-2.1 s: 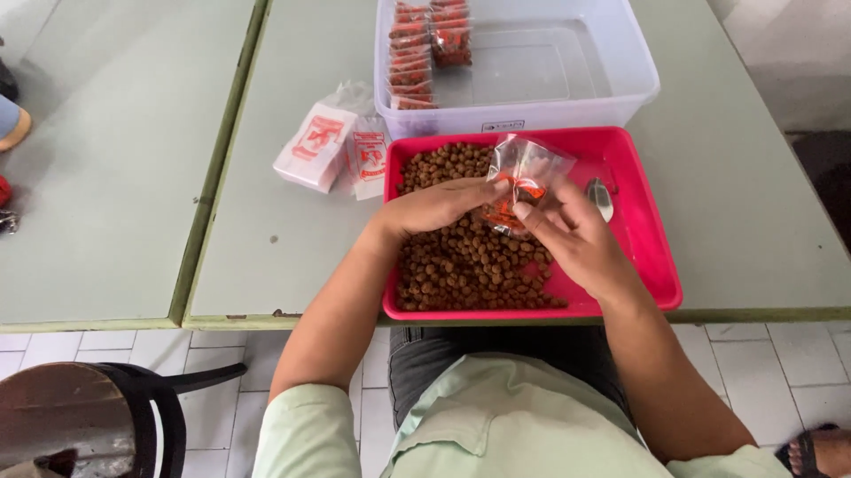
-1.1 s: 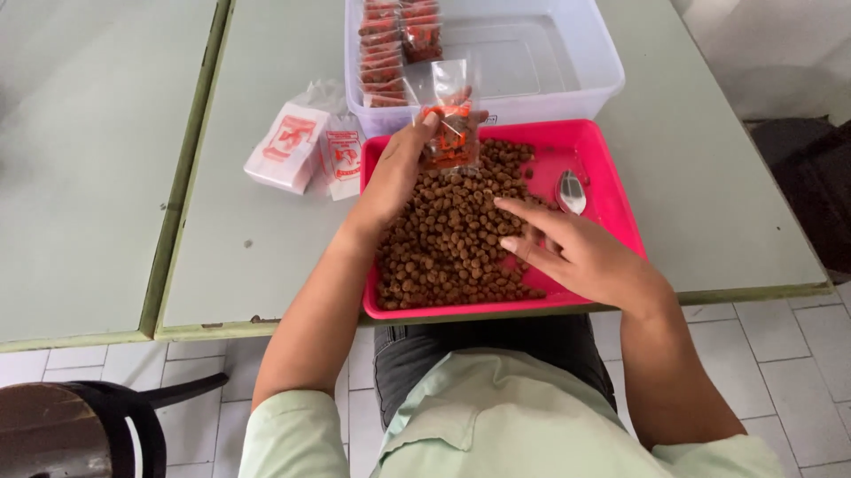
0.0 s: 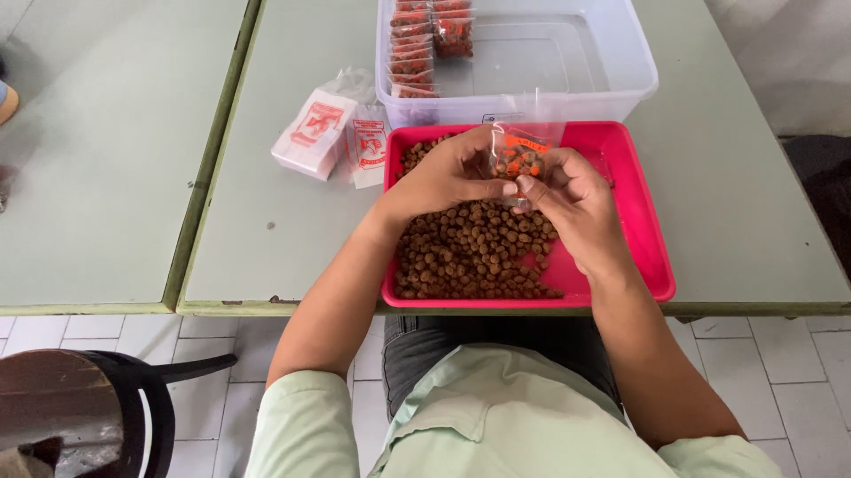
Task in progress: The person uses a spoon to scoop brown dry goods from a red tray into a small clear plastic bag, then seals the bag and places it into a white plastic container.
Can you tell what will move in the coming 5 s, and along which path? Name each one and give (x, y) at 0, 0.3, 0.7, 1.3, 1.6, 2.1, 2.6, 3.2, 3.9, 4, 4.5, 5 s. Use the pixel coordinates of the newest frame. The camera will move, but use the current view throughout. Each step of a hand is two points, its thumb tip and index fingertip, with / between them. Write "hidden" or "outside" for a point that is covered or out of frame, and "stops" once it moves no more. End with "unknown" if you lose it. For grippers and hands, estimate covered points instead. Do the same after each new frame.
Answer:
small clear plastic bag with orange print: (523, 155) (524, 159) (522, 165) (517, 173) (515, 176) (515, 179) (505, 185) (501, 193) (490, 219) (493, 212) (525, 161) (534, 174)
left hand: (525, 197)/(533, 159) (520, 184)/(529, 152) (518, 192)/(532, 164) (521, 180)/(528, 174) (521, 188)/(527, 178) (520, 197)/(524, 185) (518, 198)/(523, 184) (521, 191)/(535, 181) (520, 201)/(528, 206) (517, 193)/(524, 198) (513, 151)/(518, 149) (522, 176)/(525, 160)
right hand: (522, 179)/(528, 171) (524, 174)/(526, 159) (528, 177)/(530, 160) (522, 188)/(527, 168) (524, 190)/(532, 163) (520, 194)/(530, 166) (521, 192)/(533, 167) (517, 197)/(520, 181) (538, 182)/(513, 196) (546, 171)/(517, 199) (545, 167)/(541, 159) (527, 180)/(528, 165)

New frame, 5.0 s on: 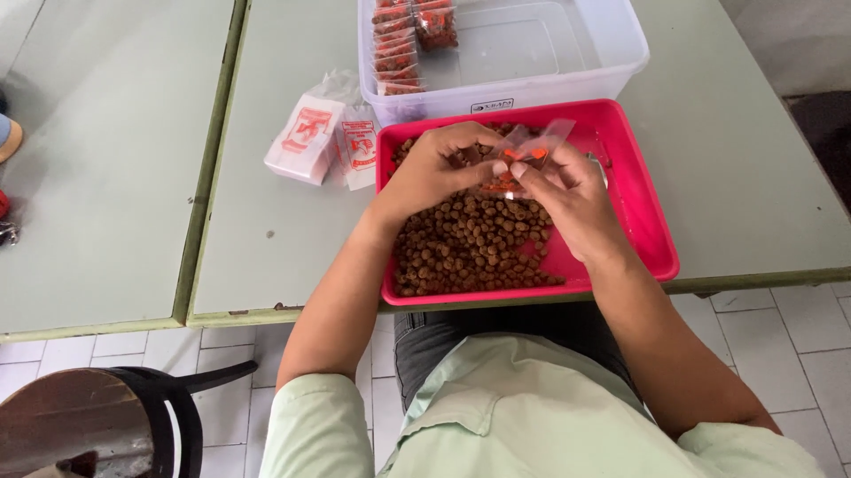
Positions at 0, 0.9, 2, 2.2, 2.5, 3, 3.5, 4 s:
small clear plastic bag with orange print: (521, 162) (504, 169) (492, 135) (531, 128) (520, 131) (510, 134) (533, 60) (434, 19)
left hand: (509, 165)/(510, 149) (484, 143)/(506, 125) (486, 158)/(501, 113) (503, 188)/(521, 124) (483, 151)/(481, 104) (503, 161)/(491, 135) (462, 121)/(455, 94) (368, 96)/(388, 110)
right hand: (515, 169)/(515, 154) (532, 153)/(524, 140) (502, 180)/(511, 142) (514, 162)/(537, 126) (523, 158)/(532, 127) (522, 158)/(524, 139) (538, 82)/(563, 68) (447, 23)/(454, 9)

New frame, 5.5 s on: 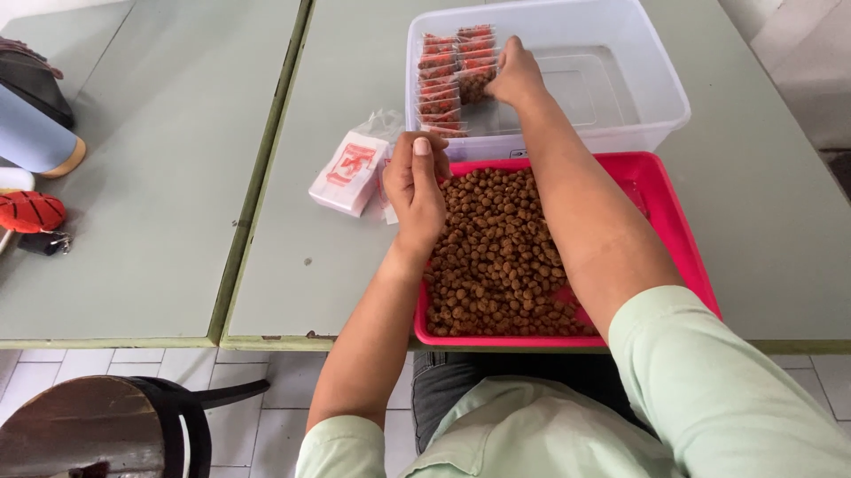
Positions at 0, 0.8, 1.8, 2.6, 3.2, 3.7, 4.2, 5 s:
small clear plastic bag with orange print: hidden hidden hidden (390, 184) (385, 185) (454, 156) (511, 197) (536, 204)
left hand: (420, 143)/(443, 151) (425, 142)/(448, 155) (412, 145)/(436, 152) (394, 192)/(391, 157) (379, 184)/(390, 185) (441, 173)/(441, 136) (489, 181)/(474, 160) (505, 175)/(497, 199)
right hand: (487, 88)/(501, 64) (495, 85)/(481, 73) (478, 99)/(489, 29) (555, 178)/(553, 121) (631, 271)/(615, 221) (551, 252)/(553, 201) (533, 225)/(532, 218) (594, 198)/(570, 221)

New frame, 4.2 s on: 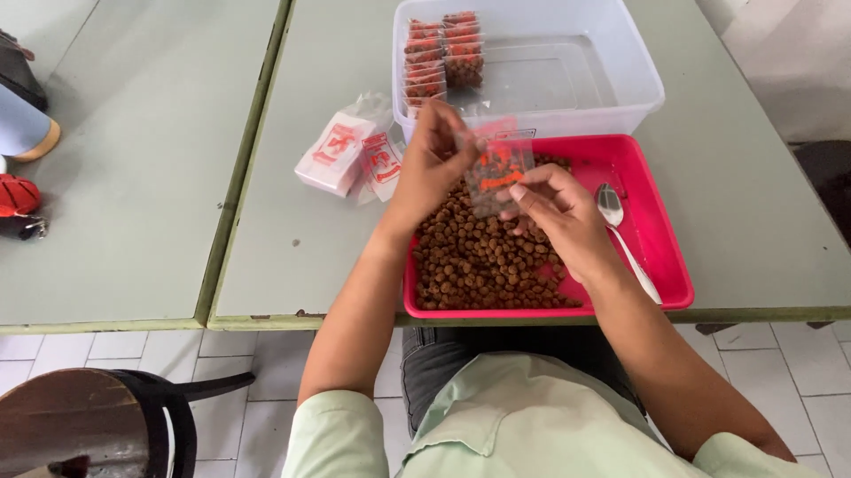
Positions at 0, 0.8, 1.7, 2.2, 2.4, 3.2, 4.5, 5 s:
small clear plastic bag with orange print: (497, 166) (522, 172) (519, 172) (521, 167) (524, 161) (520, 167) (518, 174) (526, 166)
left hand: (477, 150)/(463, 129) (492, 144)/(485, 168) (500, 158)/(492, 169) (506, 158)/(501, 165) (506, 155)/(505, 153) (510, 175)/(510, 147) (487, 138)/(495, 148) (484, 143)/(492, 121)
right hand: (518, 191)/(518, 186) (575, 162)/(553, 186) (518, 193)/(531, 176) (541, 182)/(558, 165) (545, 182)/(566, 163) (538, 197)/(542, 153) (554, 190)/(534, 173) (564, 173)/(526, 167)

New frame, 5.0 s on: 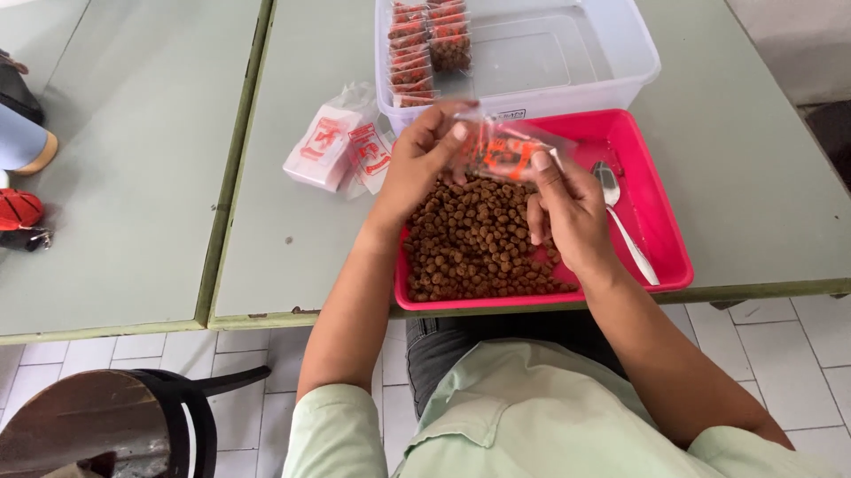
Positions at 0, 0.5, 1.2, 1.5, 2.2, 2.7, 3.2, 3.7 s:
small clear plastic bag with orange print: (508, 150) (503, 175) (482, 165) stops
metal spoon: (618, 222) (618, 222) (618, 222) (618, 222) (597, 206) (598, 208) (610, 196) (692, 185)
left hand: (464, 129)/(472, 105) (506, 189)/(520, 123) (495, 184)/(488, 130) (494, 167)/(483, 127) stops
right hand: (544, 156)/(508, 151) (520, 175)/(502, 139) (538, 188)/(523, 159) (620, 221)/(624, 218) (605, 238)/(612, 217) (601, 240)/(615, 227) (620, 221)/(633, 208) (726, 178)/(743, 181)

